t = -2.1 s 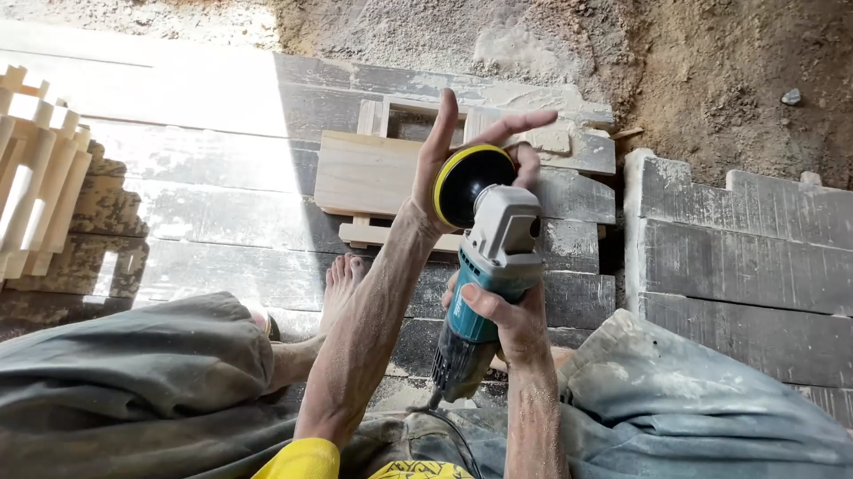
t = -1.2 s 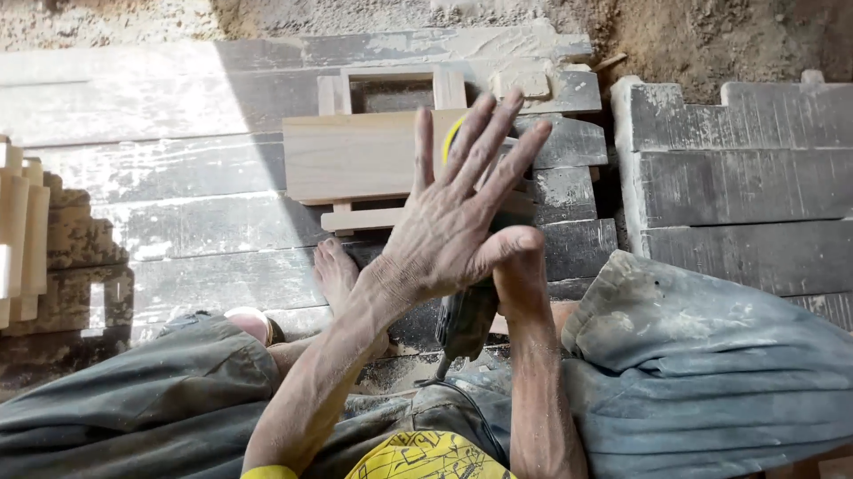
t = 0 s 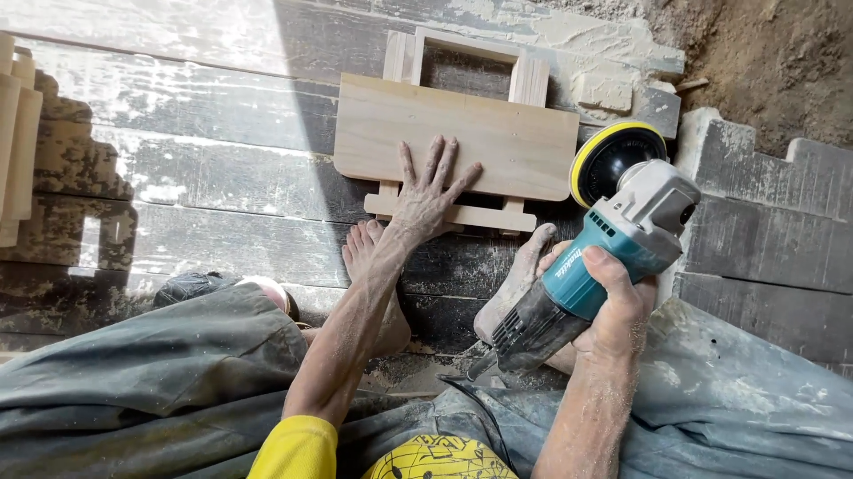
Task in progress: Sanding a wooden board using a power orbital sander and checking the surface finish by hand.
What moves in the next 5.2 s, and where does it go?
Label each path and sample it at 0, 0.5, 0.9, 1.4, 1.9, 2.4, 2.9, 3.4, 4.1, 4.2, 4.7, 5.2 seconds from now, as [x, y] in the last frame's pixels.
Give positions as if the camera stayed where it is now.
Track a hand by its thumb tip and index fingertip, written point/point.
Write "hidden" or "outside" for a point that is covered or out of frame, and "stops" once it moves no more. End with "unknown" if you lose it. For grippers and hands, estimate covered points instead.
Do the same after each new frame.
teal power sander with yellow pad: [600, 255] [545, 273] [539, 292] [567, 293] [538, 279] [506, 293] [492, 301] [507, 284] [516, 256] [519, 257] [514, 240] [513, 242]
left hand: [454, 229]/[477, 165] [461, 115]/[524, 112] [538, 176]/[535, 157] [523, 154]/[543, 127] [529, 173]/[531, 161] [464, 84]/[589, 126] [408, 111]/[527, 95] [425, 99]/[494, 65] [467, 292]/[494, 345] [466, 291]/[497, 341] [487, 288]/[498, 314] [497, 294]/[491, 323]
right hand: [591, 258]/[623, 209] [515, 272]/[536, 231] [521, 301]/[528, 249] [539, 295]/[560, 241] [517, 273]/[538, 233] [499, 304]/[504, 237] [489, 324]/[473, 251] [514, 290]/[486, 245] [514, 255]/[514, 222] [512, 246]/[516, 224] [510, 219]/[506, 217] [498, 220]/[503, 223]

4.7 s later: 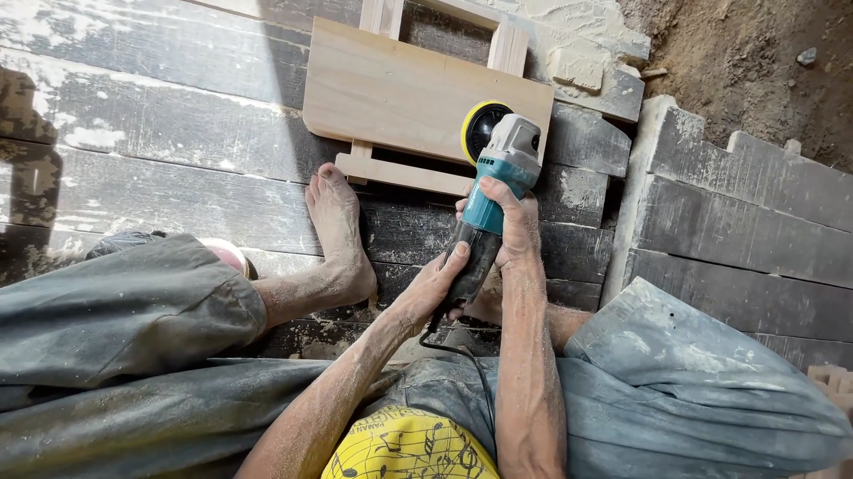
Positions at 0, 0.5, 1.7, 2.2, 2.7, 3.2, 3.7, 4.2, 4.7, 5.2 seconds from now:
teal power sander with yellow pad: [492, 200] [491, 201] [327, 166] [457, 190] [551, 188] [311, 152] [523, 181] [422, 140] [405, 137] [546, 147]
left hand: [465, 242]/[470, 272] [473, 249]/[463, 280] [333, 181]/[319, 171] [456, 204]/[438, 189] [544, 222]/[555, 201] [307, 157]/[304, 152] [525, 191]/[505, 186] [420, 155]/[408, 151] [408, 150]/[391, 145] [544, 157]/[527, 162]
right hand: [490, 178]/[484, 178] [479, 177]/[481, 183] [291, 151]/[319, 164] [431, 177]/[448, 183] [543, 168]/[550, 189] [270, 147]/[298, 154] [505, 158]/[516, 171] [388, 117]/[420, 140] [366, 125]/[389, 139] [534, 125]/[539, 149]

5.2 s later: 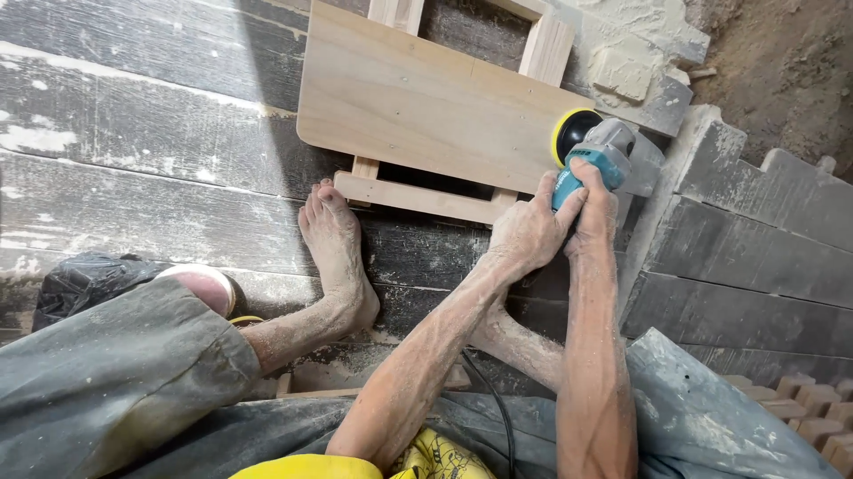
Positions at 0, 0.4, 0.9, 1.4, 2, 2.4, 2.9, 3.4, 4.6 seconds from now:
teal power sander with yellow pad: [584, 178] [324, 118] [559, 173] [449, 120] [312, 85] [445, 115] [586, 157] [441, 101] [548, 140]
left hand: [581, 196]/[556, 185] [322, 127]/[318, 114] [562, 191]/[537, 175] [439, 137]/[426, 130] [300, 97]/[298, 93] [436, 135]/[425, 128] [588, 168]/[561, 164] [428, 119]/[417, 118] [561, 143]/[527, 139]
right hand: [576, 153]/[574, 176] [283, 90]/[298, 115] [538, 142]/[542, 167] [424, 96]/[438, 121] [283, 52]/[300, 78] [418, 93]/[438, 112] [576, 131]/[579, 154] [417, 73]/[425, 103] [538, 115]/[524, 133]

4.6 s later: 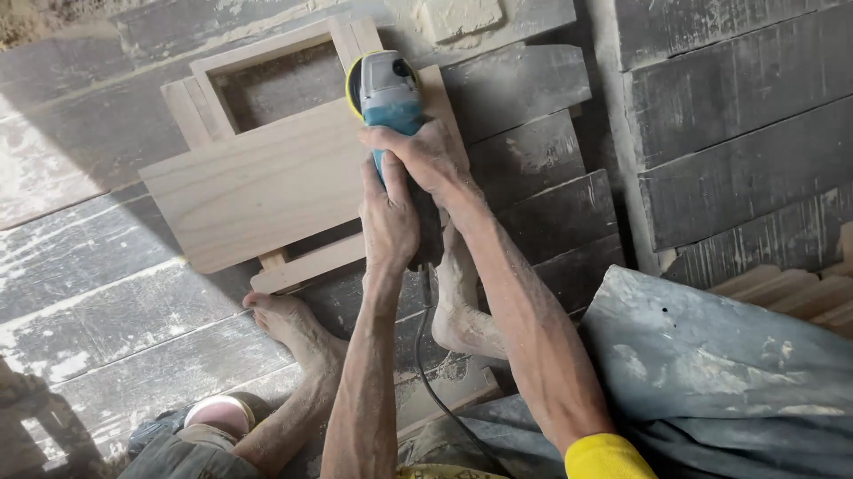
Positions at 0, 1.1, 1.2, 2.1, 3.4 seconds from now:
teal power sander with yellow pad: [397, 144] [433, 167] [439, 165] [306, 235] [223, 269]
left hand: [390, 150]/[386, 150] [433, 183]/[428, 181] [442, 190]/[433, 184] [301, 268]/[308, 253] [218, 296]/[244, 276]
right hand: [358, 135]/[383, 144] [396, 161]/[414, 165] [400, 165]/[419, 172] [275, 249]/[299, 240] [169, 293]/[221, 272]

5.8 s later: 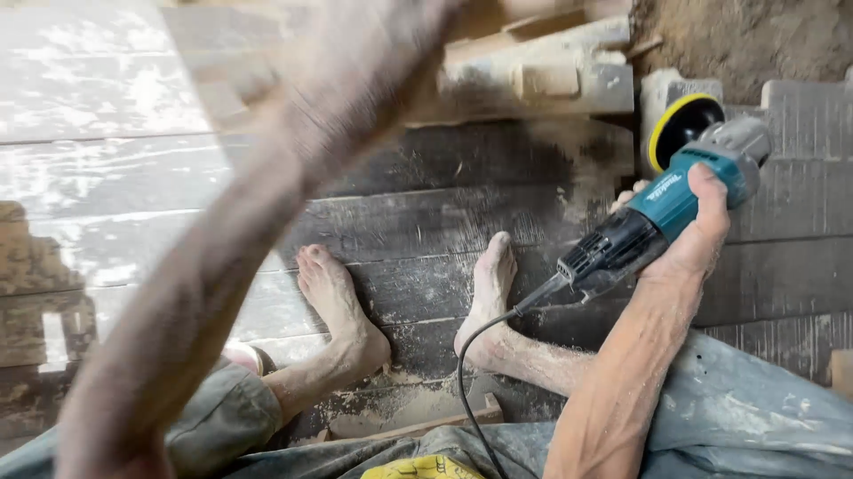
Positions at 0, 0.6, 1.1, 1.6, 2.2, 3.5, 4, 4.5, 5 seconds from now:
teal power sander with yellow pad: [669, 200] [644, 202] [536, 191] [498, 109] [308, 134] [324, 132] [508, 117] [327, 131] [460, 124]
folded wooden stool: [473, 27] [411, 177] [398, 170] [403, 176] stops
left hand: [463, 68]/outside [429, 282]/[422, 263] [417, 280]/[409, 259] [503, 112]/[483, 106] [306, 140]/[302, 138] [316, 141]/[315, 139] [508, 124]/[495, 118] [323, 139]/[323, 135] [461, 139]/[450, 129]
right hand: [706, 174]/[675, 162] [665, 182]/[639, 165] [542, 161]/[537, 163] [484, 81]/[495, 94] [285, 129]/[299, 139] [278, 133]/[330, 138] [492, 96]/[503, 112] [282, 125]/[337, 133] [422, 107]/[452, 127]

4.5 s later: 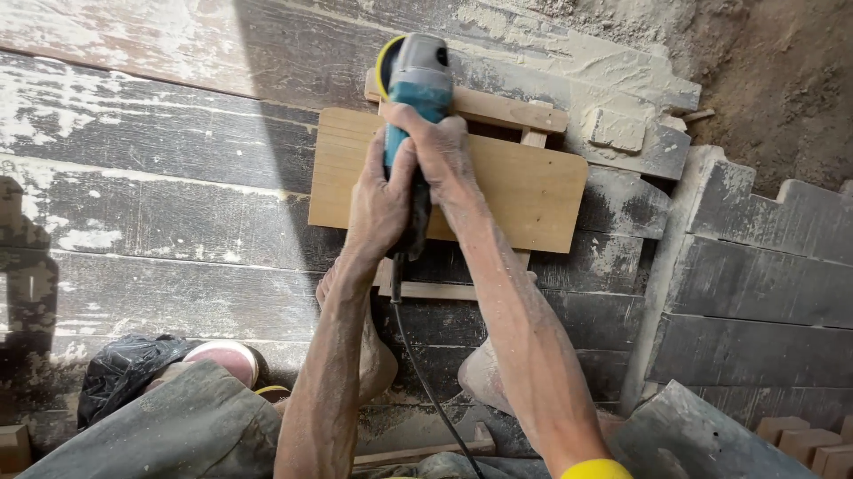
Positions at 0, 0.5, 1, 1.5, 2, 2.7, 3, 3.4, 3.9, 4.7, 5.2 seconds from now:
teal power sander with yellow pad: [411, 122] [555, 154] [629, 201] [339, 185] [338, 175] [595, 215] [569, 213] [305, 187] [583, 214] [337, 215] [583, 237]
left hand: [422, 139]/[402, 124] [567, 176]/[538, 153] [638, 219]/[606, 195] [336, 210]/[333, 191] [332, 198]/[331, 185] [601, 237]/[572, 221] [572, 232]/[546, 216] [298, 209]/[308, 202] [584, 236]/[559, 221] [333, 236]/[332, 219] [586, 263]/[556, 245]
right hand: [364, 103]/[404, 118] [524, 125]/[534, 148] [628, 173]/[620, 184] [317, 185]/[325, 197] [305, 164]/[330, 175] [579, 197]/[581, 213] [564, 188]/[563, 199] [272, 183]/[298, 187] [571, 197]/[569, 207] [306, 225]/[317, 233] [566, 218]/[569, 232]

